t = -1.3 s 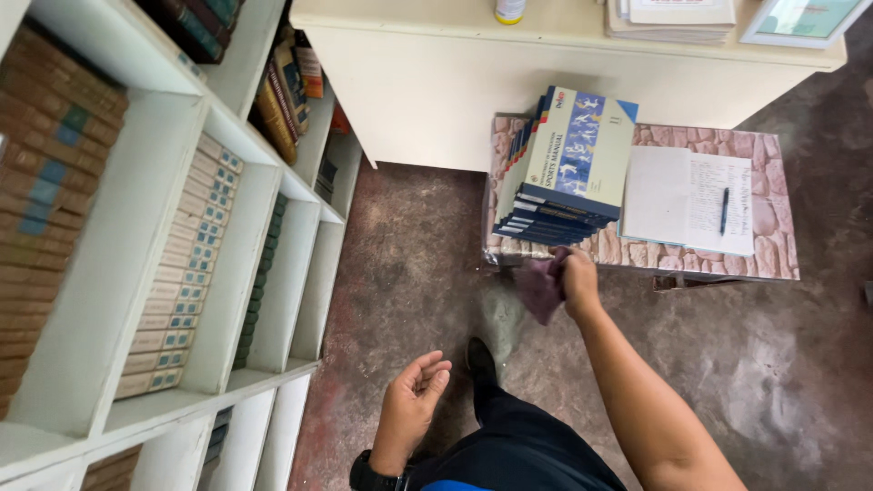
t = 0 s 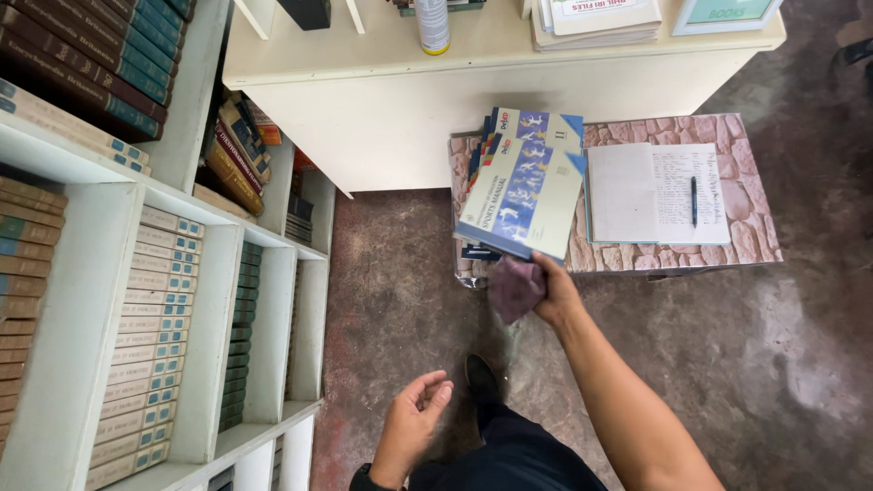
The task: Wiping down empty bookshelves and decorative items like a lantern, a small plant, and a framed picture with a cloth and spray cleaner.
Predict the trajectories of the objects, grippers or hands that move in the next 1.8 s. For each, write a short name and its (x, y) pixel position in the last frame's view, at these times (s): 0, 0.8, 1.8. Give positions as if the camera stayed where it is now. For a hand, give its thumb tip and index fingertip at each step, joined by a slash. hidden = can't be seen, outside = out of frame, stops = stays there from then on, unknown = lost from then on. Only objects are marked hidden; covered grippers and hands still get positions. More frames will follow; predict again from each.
purple cloth: (514, 289) (428, 445) outside
cream and blue sports manual book: (522, 198) (361, 333) outside
left hand: (451, 397)/(449, 382) (363, 385)/(377, 417) outside
right hand: (530, 260)/(524, 261) (413, 399)/(411, 397) outside

